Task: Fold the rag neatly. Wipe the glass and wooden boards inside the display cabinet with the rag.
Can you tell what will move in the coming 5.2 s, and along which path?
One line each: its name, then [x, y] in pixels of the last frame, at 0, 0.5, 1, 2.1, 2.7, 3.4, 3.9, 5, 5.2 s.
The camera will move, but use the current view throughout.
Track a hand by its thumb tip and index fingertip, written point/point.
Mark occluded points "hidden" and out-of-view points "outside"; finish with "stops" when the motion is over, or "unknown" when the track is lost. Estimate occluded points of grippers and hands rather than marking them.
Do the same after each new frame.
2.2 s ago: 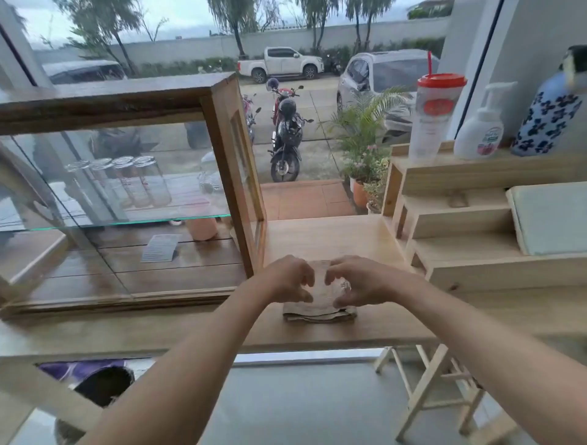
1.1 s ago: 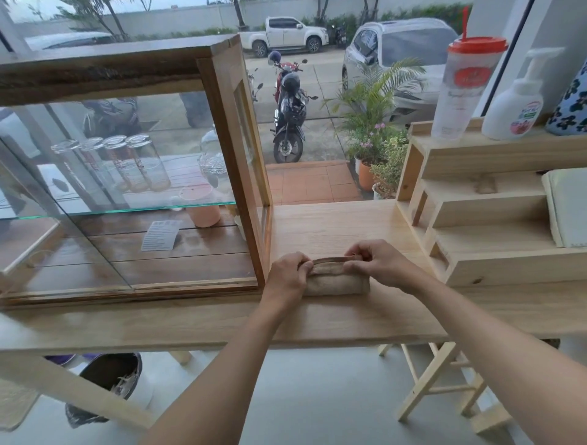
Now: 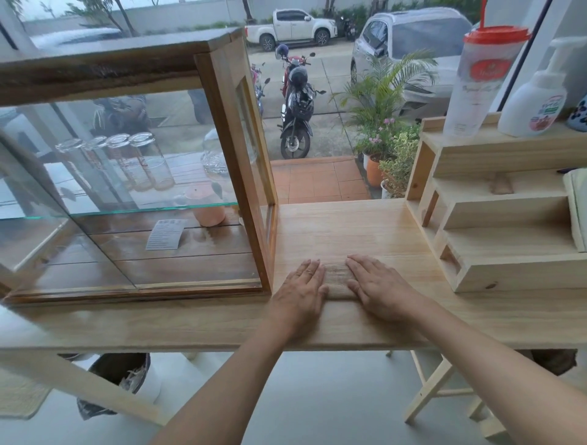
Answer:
brown cloth rag: [337, 283] [329, 300] [212, 327] [146, 181] [165, 187] [184, 193] [211, 195] [188, 170] [190, 219]
left hand: [327, 284]/[320, 261] [311, 316]/[303, 280] [217, 328]/[206, 335] [132, 190]/[144, 171] unknown
right hand: [347, 281]/[347, 259] [350, 296]/[341, 292] [244, 302]/[262, 258] [234, 280]/[257, 247] [231, 281]/[254, 251] [232, 283]/[255, 252] [235, 283]/[255, 254] stops

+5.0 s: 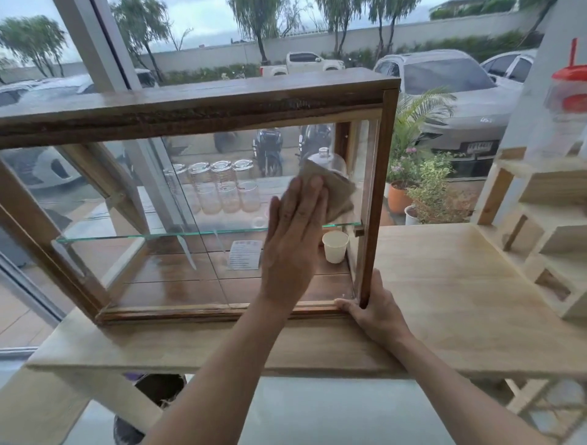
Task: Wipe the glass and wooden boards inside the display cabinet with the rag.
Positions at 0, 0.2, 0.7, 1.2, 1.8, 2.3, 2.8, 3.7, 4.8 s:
brown cloth rag: [325, 192] [315, 238] [345, 207] [273, 175] [248, 168] [237, 223] [256, 261] [275, 248] [313, 295]
left hand: [300, 222]/[313, 187] [305, 271]/[311, 231] [324, 238]/[334, 201] [269, 220]/[260, 176] [250, 215]/[235, 166] [258, 258]/[234, 222] [283, 292]/[246, 262] [265, 271]/[279, 243] [300, 304]/[323, 292]
right hand: [336, 301]/[357, 278] [337, 302]/[358, 278] [338, 302]/[357, 278] [336, 301]/[356, 276] [336, 302]/[355, 275] [337, 302]/[356, 279] [337, 301]/[355, 277] [337, 300]/[357, 276] [338, 245]/[362, 220]

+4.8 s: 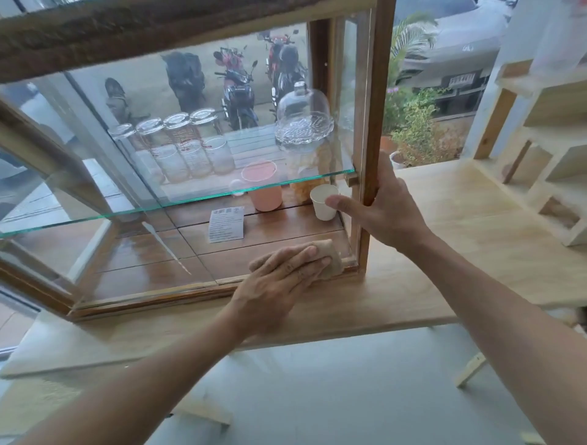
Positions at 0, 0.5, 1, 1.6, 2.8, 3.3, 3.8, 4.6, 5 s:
brown cloth rag: [307, 260] [312, 249] [305, 254] [276, 233] [242, 238] [245, 269] [235, 254] [226, 264] [237, 263]
left hand: [294, 270]/[318, 254] [295, 260]/[322, 244] [292, 268]/[317, 250] [253, 248]/[276, 225] [232, 285]/[231, 233] [278, 287]/[234, 269] [276, 279]/[226, 259] [239, 279]/[227, 276] [252, 261]/[248, 271]
right hand: [329, 199]/[355, 167] [333, 199]/[355, 165] [335, 199]/[356, 167] [335, 199]/[357, 168] [336, 212]/[355, 181] [328, 254]/[350, 208] stops

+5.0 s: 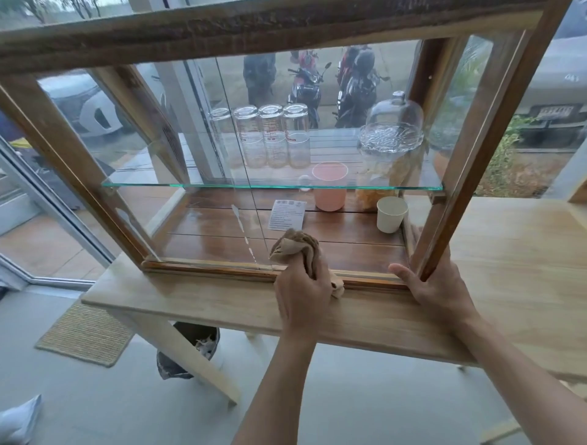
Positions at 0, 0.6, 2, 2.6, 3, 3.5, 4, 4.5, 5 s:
brown cloth rag: [299, 254] [298, 243] [283, 229] [317, 187] [307, 161] [295, 212] [316, 213] [139, 232] [128, 196]
left hand: [313, 255]/[308, 264] [314, 242]/[303, 241] [296, 231]/[290, 232] [335, 190]/[327, 195] [324, 164]/[314, 171] [317, 216]/[311, 214] [339, 217]/[330, 217] [141, 219]/[129, 222] [124, 214]/[116, 197]
right hand: [390, 268]/[419, 229] [390, 266]/[421, 233] [390, 267]/[418, 237] [392, 265]/[419, 236] [392, 264]/[418, 235] [392, 265]/[419, 237] [393, 267]/[418, 237] [331, 301]/[347, 288] [237, 290]/[261, 259]

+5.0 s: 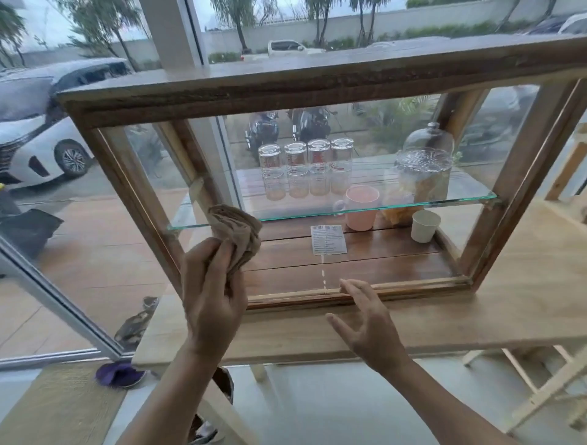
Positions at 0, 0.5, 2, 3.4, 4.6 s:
brown cloth rag: [234, 235] [306, 285] [275, 283] [284, 176] [198, 176]
left hand: [230, 254]/[225, 237] [306, 300]/[330, 288] [274, 288]/[294, 278] [281, 192]/[300, 170] [197, 204]/[189, 166]
right hand: [327, 316]/[338, 282] [336, 318]/[341, 281] [328, 328]/[338, 281] [327, 330]/[336, 284] [325, 339]/[331, 285]

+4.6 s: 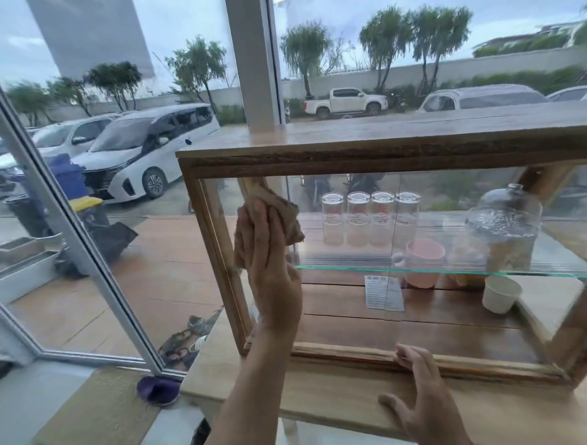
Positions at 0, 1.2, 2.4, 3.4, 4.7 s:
brown cloth rag: [271, 223] [317, 300] [363, 271] [263, 326] [261, 347]
left hand: [266, 249]/[264, 214] [333, 330]/[319, 288] [346, 297]/[367, 257] [266, 322]/[264, 322] [257, 343]/[250, 342]
right hand: [375, 410]/[387, 348] [362, 387]/[397, 349] [357, 388]/[395, 348] stops

